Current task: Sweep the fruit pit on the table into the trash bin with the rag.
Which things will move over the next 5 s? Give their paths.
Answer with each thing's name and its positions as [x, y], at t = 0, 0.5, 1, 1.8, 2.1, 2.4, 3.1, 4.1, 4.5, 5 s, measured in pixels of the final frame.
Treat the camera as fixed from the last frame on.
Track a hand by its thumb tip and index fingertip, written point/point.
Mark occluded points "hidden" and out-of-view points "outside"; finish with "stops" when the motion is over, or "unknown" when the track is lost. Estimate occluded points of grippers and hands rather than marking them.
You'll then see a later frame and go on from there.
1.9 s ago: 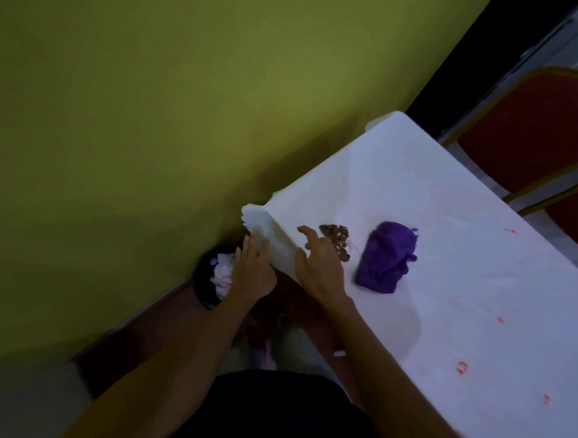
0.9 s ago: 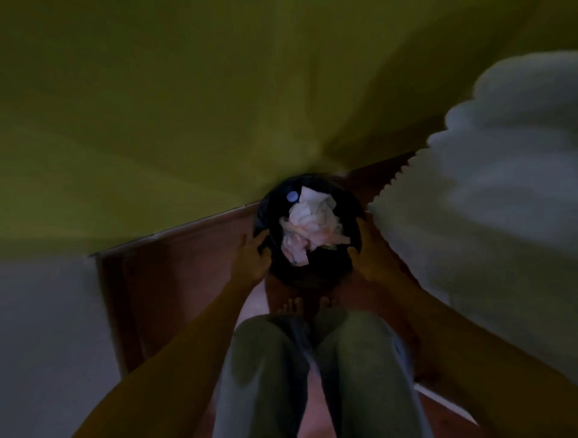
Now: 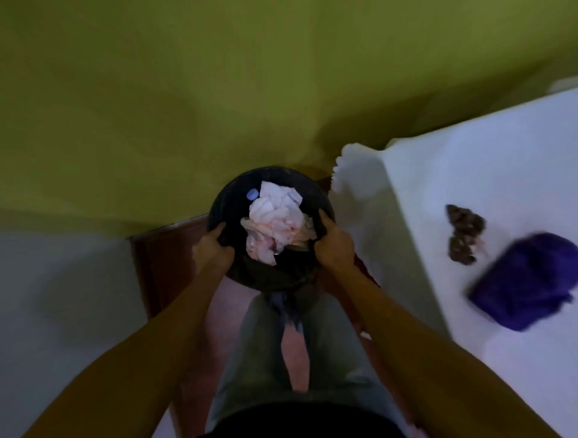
black trash bin: [271, 228] [311, 255] [350, 253] [382, 264] [383, 267] [379, 271] [361, 283] [291, 293] [287, 281] [277, 239]
purple rag: [527, 281] [527, 281] [528, 281] [513, 233] [455, 236] [480, 232] [487, 243] [502, 253] stops
pile of brown fruit pits: [464, 233] [464, 233] [464, 233] [423, 218] [375, 218] [271, 225] stops
left hand: [225, 248]/[224, 222] [248, 277]/[249, 237] [294, 276]/[292, 238] [324, 278]/[325, 239] [324, 277]/[328, 239] [318, 279]/[324, 241] [296, 294]/[301, 255] [223, 335]/[223, 291] [232, 318]/[231, 282] [244, 266]/[245, 247]
right hand: [321, 242]/[321, 208] [369, 255]/[372, 243] [550, 279]/[562, 259] [504, 243]/[519, 205] [454, 250]/[454, 213] [487, 242]/[488, 208] [484, 247]/[490, 219] [354, 284]/[354, 240] [345, 279]/[340, 237] [317, 242]/[314, 216]

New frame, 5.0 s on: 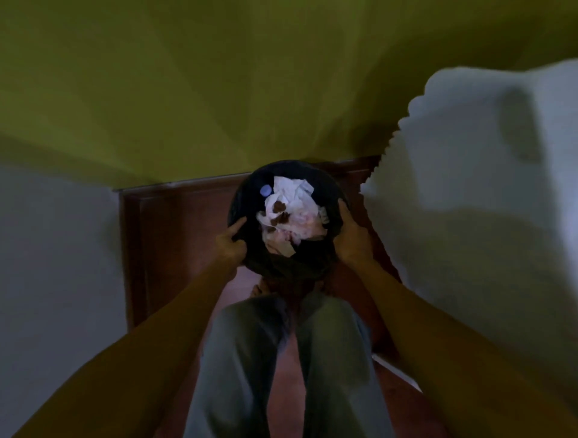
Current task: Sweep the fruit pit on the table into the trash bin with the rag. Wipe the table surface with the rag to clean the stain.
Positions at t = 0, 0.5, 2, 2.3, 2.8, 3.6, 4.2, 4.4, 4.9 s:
black trash bin: [288, 220] [285, 206] [313, 206] stops
left hand: [238, 249]/[244, 223] [245, 226]/[248, 205] [530, 255]/[556, 198] outside outside outside outside outside outside
right hand: [342, 234]/[344, 198] [325, 222]/[331, 195] outside outside outside outside outside outside outside

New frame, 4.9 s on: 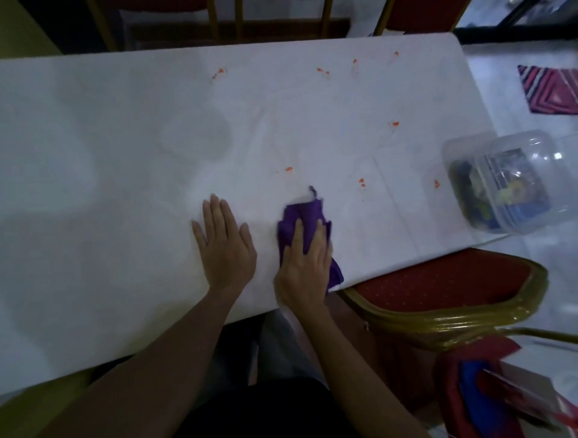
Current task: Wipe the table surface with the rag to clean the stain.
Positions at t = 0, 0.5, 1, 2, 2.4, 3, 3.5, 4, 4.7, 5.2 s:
purple rag: [307, 242] [331, 216] [317, 166] [267, 160] [244, 100] [214, 88] [211, 79] [294, 132] [335, 219] [398, 235]
left hand: [240, 226]/[217, 205] [256, 184]/[234, 170] [278, 194]/[254, 179] [202, 143]/[182, 131] [202, 131]/[182, 118] [202, 133]/[183, 118] [200, 133]/[181, 119] [199, 132]/[180, 117] [293, 189]/[277, 174] [333, 206]/[319, 184]
right hand: [290, 249]/[304, 222] [314, 228]/[329, 196] [301, 178]/[300, 153] [264, 181]/[252, 155] [233, 109]/[229, 88] [207, 99]/[193, 79] [203, 90]/[192, 70] [285, 140]/[281, 120] [318, 238]/[329, 202] [385, 232]/[410, 220]

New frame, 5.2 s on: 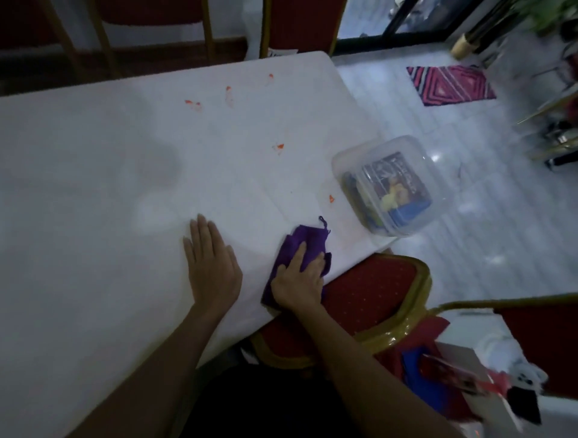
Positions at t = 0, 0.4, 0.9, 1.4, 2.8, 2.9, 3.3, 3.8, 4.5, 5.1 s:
purple rag: [299, 262] [326, 210] [311, 187] [319, 153] [277, 161] [298, 147] [299, 79] [261, 116] [238, 101] [203, 106]
left hand: [223, 247]/[205, 226] [235, 225]/[214, 206] [233, 194]/[213, 176] [227, 173]/[206, 159] [227, 173]/[205, 160] [221, 164]/[200, 150] [207, 145]/[183, 134] [207, 145]/[183, 134] [207, 147]/[183, 135] [110, 174]/[82, 167]
right hand: [284, 263]/[308, 243] [305, 210]/[326, 191] [294, 200]/[306, 166] [306, 159]/[316, 135] [272, 175]/[265, 153] [290, 156]/[289, 135] [289, 79]/[294, 66] [258, 127]/[250, 108] [229, 108]/[225, 89] [188, 110]/[184, 92]

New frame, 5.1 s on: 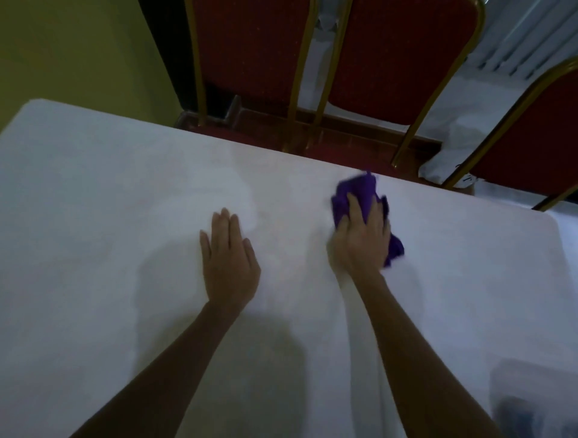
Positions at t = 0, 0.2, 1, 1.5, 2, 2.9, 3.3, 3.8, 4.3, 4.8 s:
purple rag: [363, 219] [291, 185] [315, 259] [279, 253] [194, 194] [266, 179] [135, 224] [126, 152] [149, 207] [169, 370]
left hand: [242, 239]/[229, 219] [243, 241]/[229, 220] [242, 243]/[228, 219] [195, 241]/[189, 220] [149, 247]/[140, 225] [132, 255]/[121, 232] [118, 267]/[102, 247] [85, 320]/[64, 299] [40, 368]/[9, 350] [34, 374]/[8, 355]
right hand: [347, 216]/[354, 197] [275, 193]/[278, 173] [304, 274]/[304, 249] [267, 273]/[263, 243] [182, 210]/[178, 186] [248, 184]/[257, 162] [124, 246]/[117, 220] [107, 164]/[107, 140] [138, 222]/[137, 202] [171, 401]/[154, 366]

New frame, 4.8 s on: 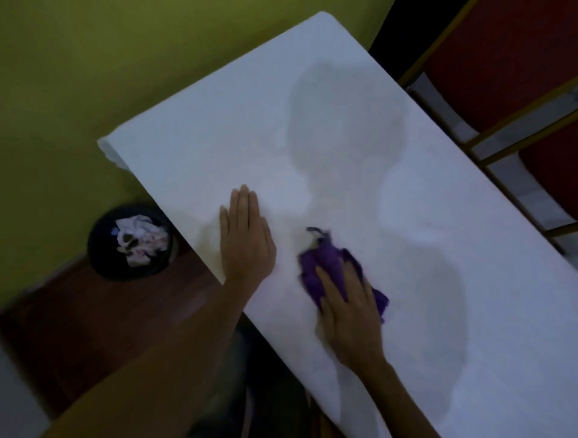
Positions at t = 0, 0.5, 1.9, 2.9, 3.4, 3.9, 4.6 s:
purple rag: [337, 280] [339, 302] [405, 324] outside [445, 382] [480, 325] [425, 415]
left hand: [258, 219]/[247, 195] [256, 220]/[246, 197] [251, 238]/[238, 210] [396, 348]/[403, 319] [397, 351]/[403, 321] [396, 346]/[405, 320] [384, 346]/[395, 322]
right hand: [327, 301]/[326, 270] [321, 316]/[331, 286] [387, 319]/[409, 301] outside [418, 379]/[451, 358] [463, 313]/[491, 300] [391, 424]/[426, 388]

